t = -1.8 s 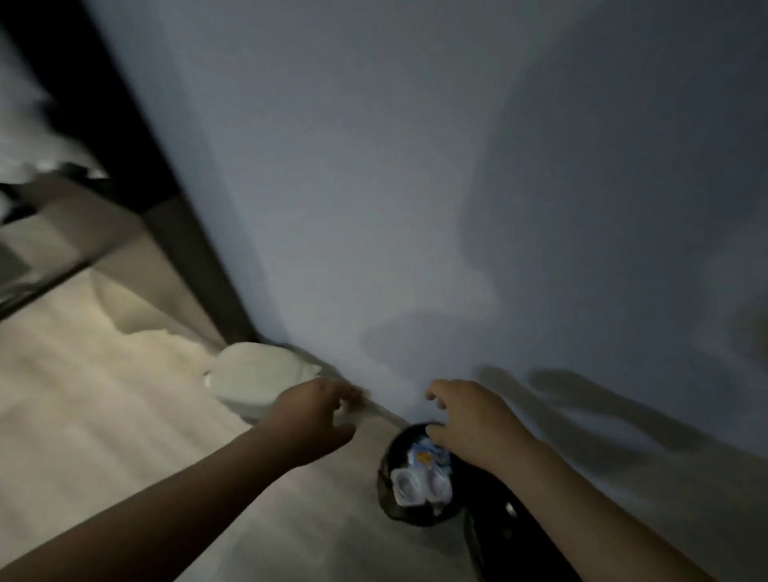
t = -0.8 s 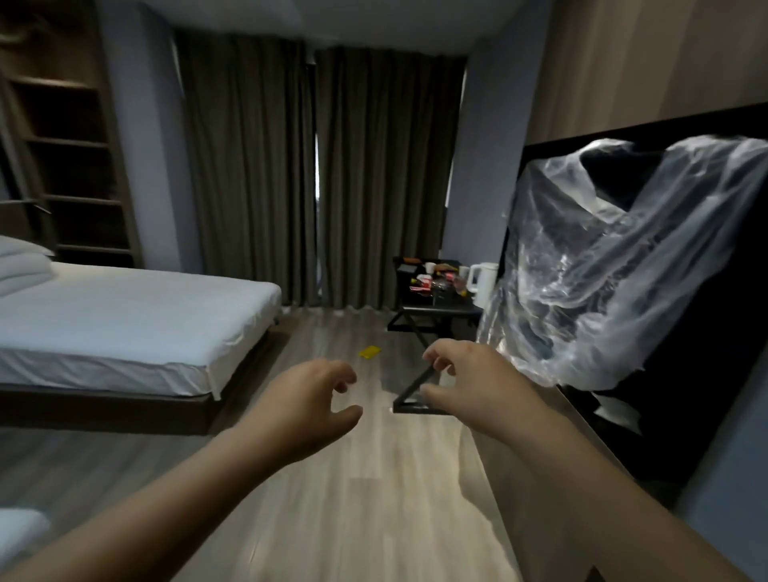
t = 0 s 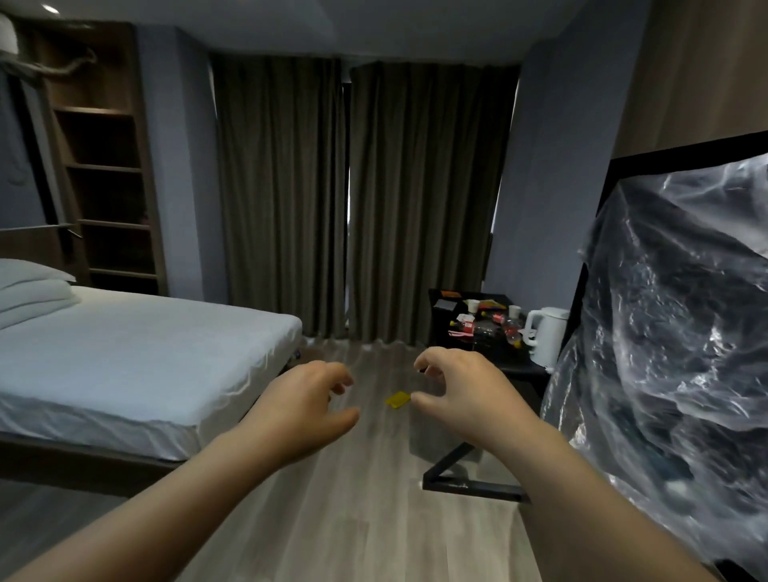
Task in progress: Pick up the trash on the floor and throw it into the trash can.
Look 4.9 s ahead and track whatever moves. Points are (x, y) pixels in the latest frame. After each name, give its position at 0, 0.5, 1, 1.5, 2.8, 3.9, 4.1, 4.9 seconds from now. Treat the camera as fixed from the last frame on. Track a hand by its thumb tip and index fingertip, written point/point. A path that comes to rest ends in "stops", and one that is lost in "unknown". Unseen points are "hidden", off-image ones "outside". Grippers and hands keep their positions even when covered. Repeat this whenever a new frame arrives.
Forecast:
left hand: (364, 405)/(358, 380) (363, 329)/(361, 317) (375, 303)/(372, 297) (363, 296)/(362, 291) (350, 273)/(348, 272) (328, 271)/(327, 272) (330, 275)/(329, 276) (316, 317)/(314, 317)
right hand: (407, 388)/(409, 356) (396, 323)/(397, 311) (400, 300)/(401, 294) (383, 293)/(384, 289) (363, 274)/(364, 273) (342, 273)/(343, 273) (343, 277)/(344, 278) (327, 315)/(327, 314)

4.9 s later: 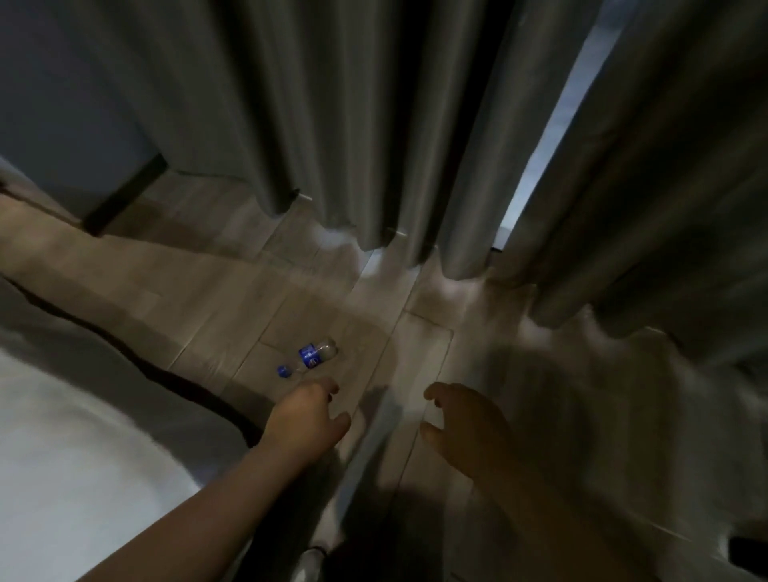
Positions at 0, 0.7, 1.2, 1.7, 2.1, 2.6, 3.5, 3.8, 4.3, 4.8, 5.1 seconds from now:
clear water bottle with blue label: (310, 356) (310, 360) (320, 367) (399, 389) (493, 461) outside outside (570, 532) (545, 406) outside hidden
flat yellow packet: outside outside outside outside outside outside outside outside (644, 464) outside hidden
left hand: (350, 410)/(342, 386) (339, 361)/(328, 347) (344, 377)/(337, 359) (423, 404)/(414, 388) (525, 487)/(519, 460) outside outside (600, 574)/(598, 546) (596, 426)/(584, 396) outside unknown
right hand: (416, 422)/(420, 386) (385, 388)/(389, 368) (392, 400)/(395, 379) (458, 431)/(463, 410) (550, 518)/(566, 501) outside outside outside (652, 475)/(652, 467) outside unknown

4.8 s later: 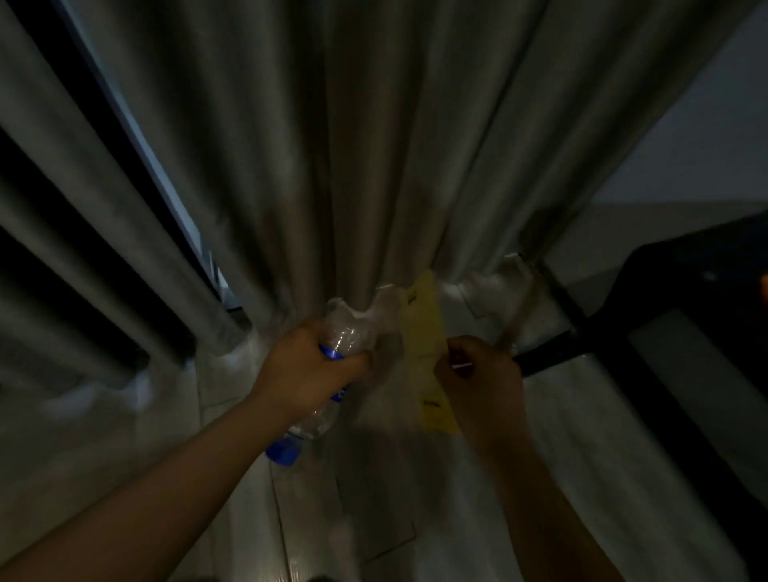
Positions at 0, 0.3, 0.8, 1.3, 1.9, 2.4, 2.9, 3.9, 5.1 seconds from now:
clear water bottle with blue label: (324, 376) (450, 129) hidden hidden hidden hidden hidden hidden hidden
flat yellow packet: (428, 354) outside hidden hidden hidden hidden hidden hidden hidden
left hand: (370, 356)/(349, 342) (559, 103)/(484, 93) unknown
right hand: (439, 359)/(435, 357) outside unknown

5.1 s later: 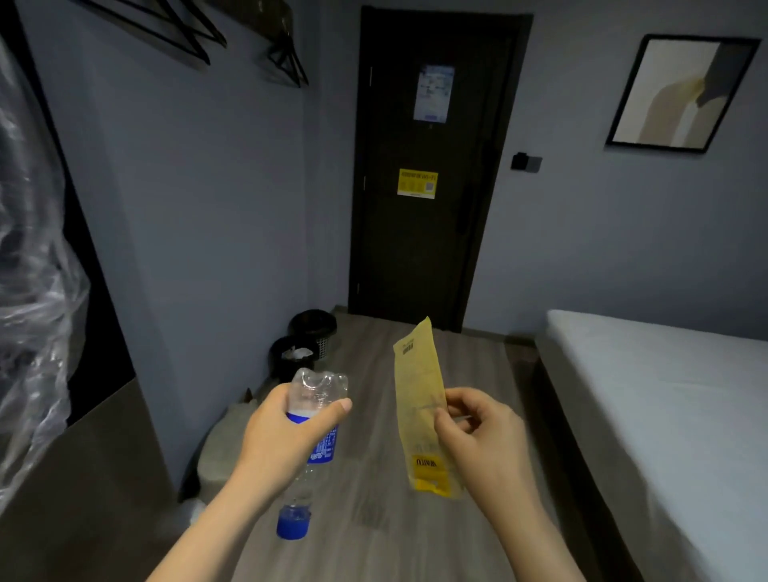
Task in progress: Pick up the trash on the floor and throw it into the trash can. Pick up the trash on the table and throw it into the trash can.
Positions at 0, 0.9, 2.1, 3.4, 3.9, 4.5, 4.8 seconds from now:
clear water bottle with blue label: (310, 444) (283, 293) (280, 268) (295, 301) (316, 297) (316, 297) hidden
flat yellow packet: (424, 410) (356, 304) (321, 299) (301, 347) stops
left hand: (345, 400)/(321, 397) (298, 271)/(286, 270) (283, 259)/(273, 257) (299, 296)/(290, 295) (316, 293)/(310, 295) (313, 261)/(306, 260) (295, 252)/(285, 253)
right hand: (435, 412)/(429, 407) (354, 273)/(351, 271) (321, 265)/(323, 267) (324, 304)/(324, 307) (338, 295)/(338, 296) (325, 262)/(321, 263) (300, 250)/(293, 251)

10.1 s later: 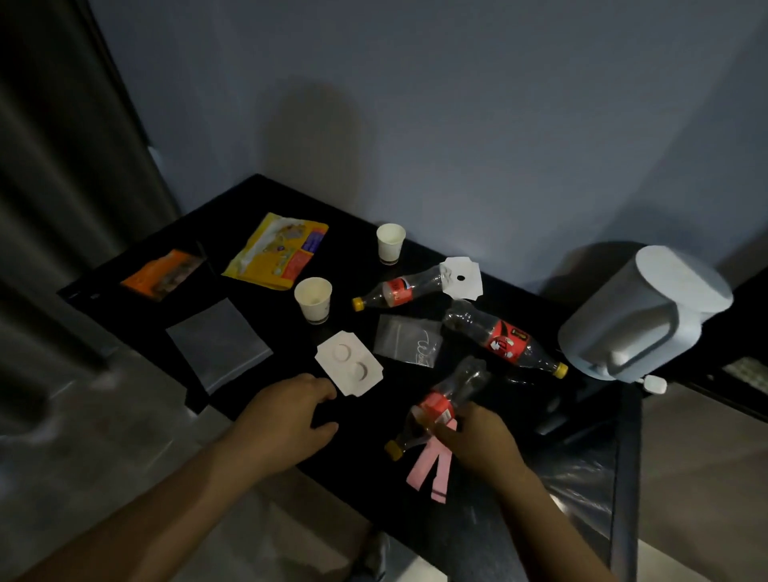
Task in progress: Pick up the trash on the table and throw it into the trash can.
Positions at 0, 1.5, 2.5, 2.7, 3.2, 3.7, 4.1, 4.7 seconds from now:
empty cola bottle with red label: (439, 407) (505, 491) (476, 449) (454, 427) (441, 413) (443, 420) (461, 429) (481, 447)
pink paper strips: (434, 462) (434, 462) (402, 408) (374, 382) (353, 372) (357, 378) (396, 360) (433, 343)
white card with two round cutouts: (349, 364) (349, 364) (349, 364) (349, 364) (346, 365) (348, 376) (383, 364) (418, 349)
small clear plastic bag with white print: (408, 340) (408, 340) (408, 340) (408, 340) (408, 340) (408, 340) (408, 340) (427, 328)
left hand: (342, 419)/(343, 388) (442, 428)/(449, 404) (385, 383)/(386, 377) (354, 361)/(353, 356) (342, 357)/(358, 323) (328, 381)/(368, 345) (368, 377)/(387, 337) (407, 364)/(420, 318)
right hand: (427, 416)/(440, 423) (493, 459)/(533, 458) (459, 418)/(494, 412) (434, 397)/(466, 390) (413, 381)/(443, 375) (415, 384)/(447, 380) (439, 392)/(470, 392) (464, 406)/(497, 402)

